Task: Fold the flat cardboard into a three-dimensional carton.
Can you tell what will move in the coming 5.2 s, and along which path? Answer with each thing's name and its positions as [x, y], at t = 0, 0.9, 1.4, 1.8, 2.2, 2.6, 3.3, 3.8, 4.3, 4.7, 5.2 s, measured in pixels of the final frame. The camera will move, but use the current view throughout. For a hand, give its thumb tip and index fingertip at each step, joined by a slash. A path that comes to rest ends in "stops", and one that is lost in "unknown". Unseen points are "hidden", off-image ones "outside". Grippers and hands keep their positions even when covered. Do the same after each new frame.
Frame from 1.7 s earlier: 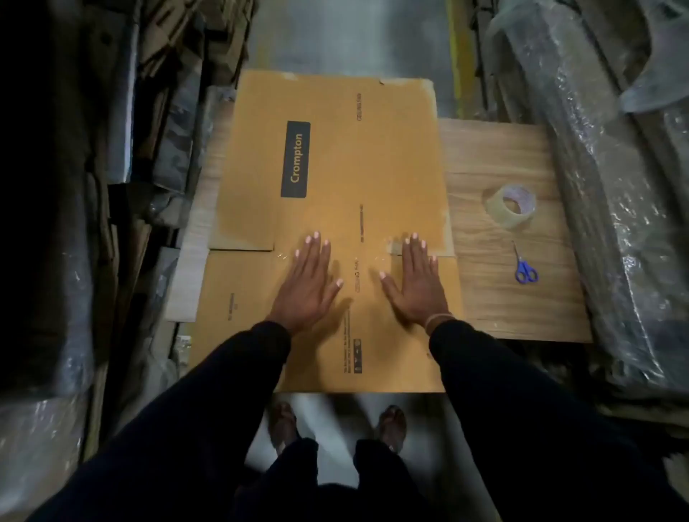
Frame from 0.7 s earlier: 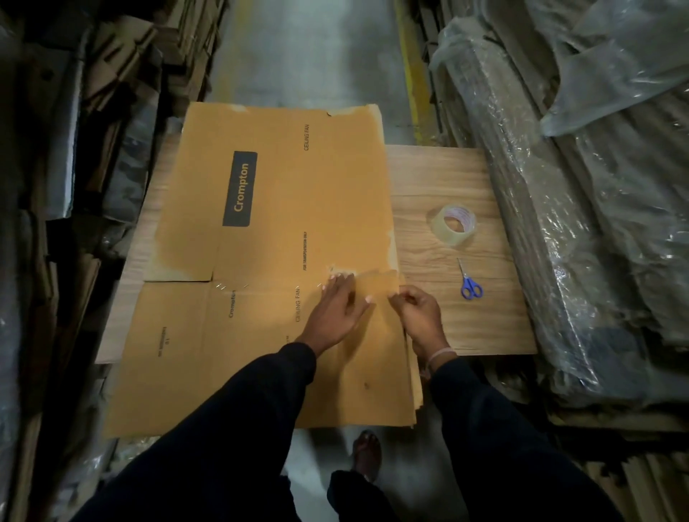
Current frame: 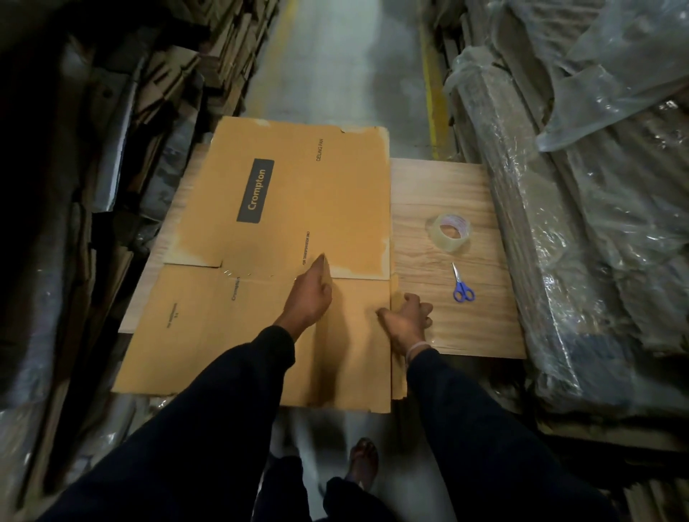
brown cardboard carton: [274, 264] [335, 224] [315, 210] [284, 195] [285, 196] [288, 217] [292, 224] [297, 245] [293, 242] stops
left hand: [324, 285]/[321, 253] [337, 226]/[324, 192] [291, 191]/[277, 128] [245, 185]/[241, 114] [227, 221]/[220, 183] [286, 171]/[267, 146] [290, 222]/[249, 160] [293, 217]/[256, 158] [292, 222]/[252, 163] [289, 213]/[251, 160] [270, 200]/[241, 159]
right hand: [375, 309]/[400, 299] [416, 198]/[416, 212] [427, 147]/[423, 162] [405, 95]/[396, 110] [401, 108]/[396, 125] [386, 112]/[378, 133] [388, 109]/[391, 132] [412, 144]/[422, 135] [344, 197]/[376, 175] [355, 207]/[376, 174] [357, 209]/[371, 185]

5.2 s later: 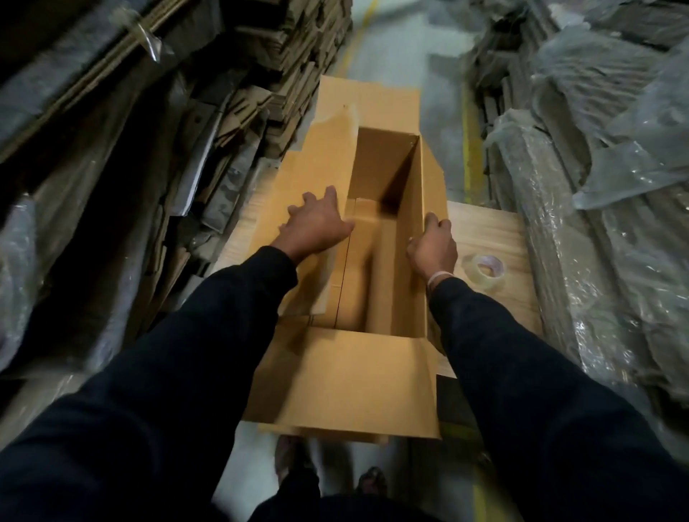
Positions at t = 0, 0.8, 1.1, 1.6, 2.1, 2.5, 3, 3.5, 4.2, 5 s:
brown cardboard carton: [355, 258] [338, 266] [336, 271] [334, 272] [344, 265] [354, 258] [360, 258] [348, 265] [340, 258] [361, 271]
left hand: [349, 223]/[328, 188] [289, 250]/[282, 219] [282, 242]/[272, 214] [254, 200]/[276, 209] [331, 214]/[314, 187] [331, 200]/[303, 171] [328, 201]/[290, 166] [317, 214]/[298, 173] [244, 201]/[213, 192] [360, 270]/[351, 230]
right hand: [414, 239]/[428, 221] [415, 256]/[426, 237] [430, 358]/[431, 291] [393, 318]/[426, 287] [386, 226]/[412, 198] [392, 167]/[422, 143] [435, 113]/[417, 130] [389, 176]/[390, 155] [380, 210]/[398, 174] [408, 219]/[428, 193]

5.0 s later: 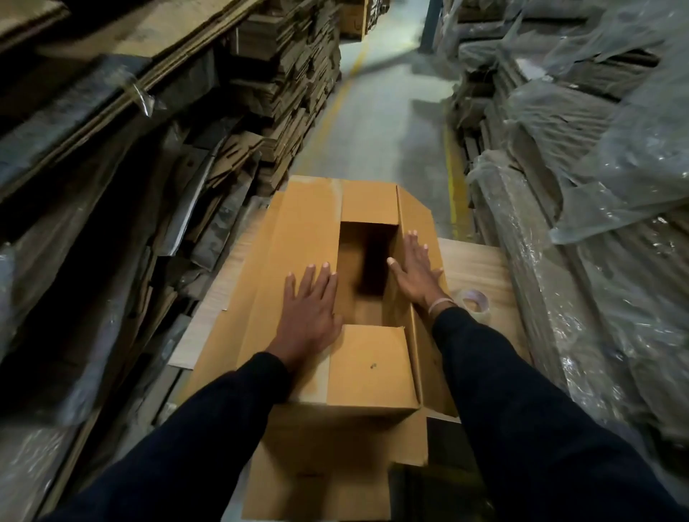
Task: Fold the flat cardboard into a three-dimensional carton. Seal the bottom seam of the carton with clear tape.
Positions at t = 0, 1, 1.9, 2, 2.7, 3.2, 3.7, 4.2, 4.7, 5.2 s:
brown cardboard carton: [344, 312] [341, 317] [348, 320] [347, 315] [347, 294] [344, 294] [348, 296] [313, 241] stops
roll of clear tape: [472, 305] [472, 305] [472, 305] hidden hidden hidden [442, 263] [391, 232] [363, 224] [355, 216]
left hand: [342, 311]/[333, 272] [327, 278]/[326, 256] [378, 276]/[375, 248] [381, 276]/[380, 245] [380, 278]/[383, 246] [380, 279]/[383, 247] [383, 269]/[380, 251] [382, 205]/[377, 207] [355, 197]/[356, 199] [343, 191]/[339, 195]
right hand: [389, 259]/[408, 233] [379, 238]/[370, 230] [402, 281]/[398, 263] [440, 283]/[436, 267] [450, 296]/[469, 283] [461, 298]/[454, 297] [444, 251]/[440, 245] [389, 206]/[384, 203] [358, 197]/[352, 192] [339, 203]/[356, 204]

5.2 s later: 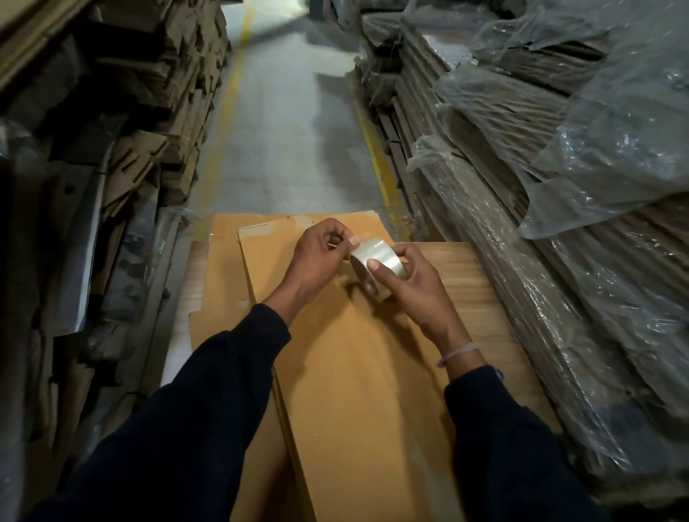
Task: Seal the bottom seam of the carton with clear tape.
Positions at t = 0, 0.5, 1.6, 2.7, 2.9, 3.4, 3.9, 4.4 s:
roll of clear tape: [377, 268] [361, 272] [367, 295] [373, 299] [375, 312] [375, 300] [380, 310] [393, 322]
left hand: [355, 238]/[351, 243] [328, 234]/[323, 238] [304, 201]/[300, 204] [318, 207]/[319, 214] [318, 211]/[320, 214] [318, 250]/[333, 224] [325, 256]/[345, 239] [333, 272]/[360, 256]
right hand: [368, 263]/[380, 255] [359, 266]/[366, 276] [353, 262]/[364, 285] [375, 280]/[371, 297] [372, 274]/[372, 303] [371, 261]/[369, 299] [364, 259]/[376, 307] [384, 283]/[386, 313]

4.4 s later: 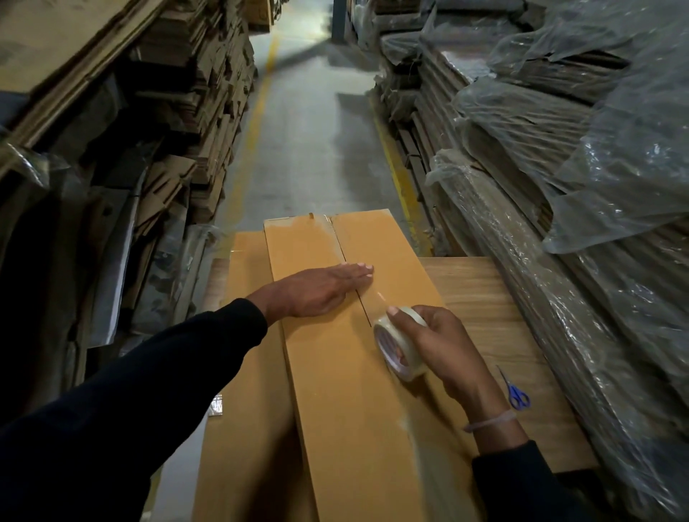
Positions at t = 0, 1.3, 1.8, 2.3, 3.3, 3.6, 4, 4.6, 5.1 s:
roll of clear tape: [402, 343] [436, 409] [465, 517] outside outside [427, 517] [425, 520] outside outside
right hand: [390, 304]/[393, 333] [436, 375]/[427, 401] [436, 435]/[456, 500] [456, 512]/outside [427, 482]/outside [424, 456]/[420, 514] [421, 451]/[413, 517] [451, 491]/[426, 491] [473, 473]/[463, 487]

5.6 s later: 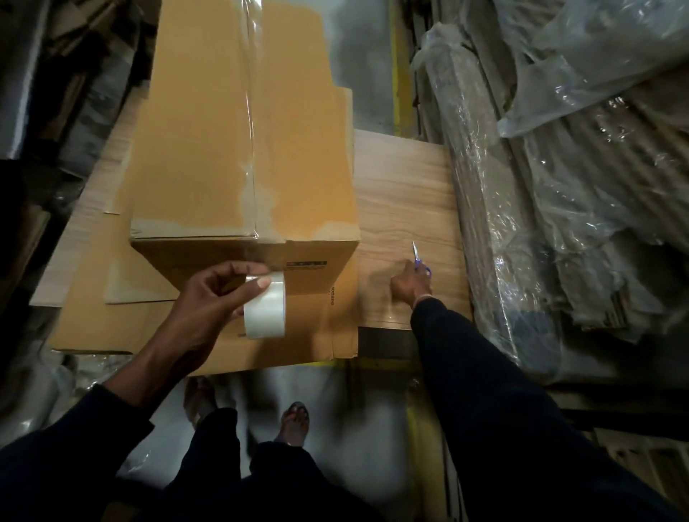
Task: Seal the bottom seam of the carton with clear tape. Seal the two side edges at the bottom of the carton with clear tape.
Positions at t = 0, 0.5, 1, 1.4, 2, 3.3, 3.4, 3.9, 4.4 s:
roll of clear tape: [265, 305] [264, 302] [265, 305] [266, 305] [265, 313] [224, 349] [199, 340] [119, 87] [182, 126]
blue-handled scissors: [418, 262] [390, 282] [383, 284] [379, 252] [316, 279] [278, 293] [284, 301] [366, 317] [353, 303]
left hand: [262, 282]/[265, 269] [263, 281]/[267, 270] [264, 280]/[267, 271] [264, 282]/[271, 272] [266, 272]/[274, 271] [233, 307]/[240, 310] [200, 296]/[210, 299] [120, 96]/[130, 97] [221, 163]/[224, 160]
right hand: [399, 282]/[407, 267] [397, 296]/[395, 287] [386, 296]/[391, 287] [373, 268]/[374, 248] [325, 301]/[334, 273] [304, 297]/[298, 284] [304, 308]/[301, 296] [373, 326]/[379, 322] [383, 225]/[379, 243]

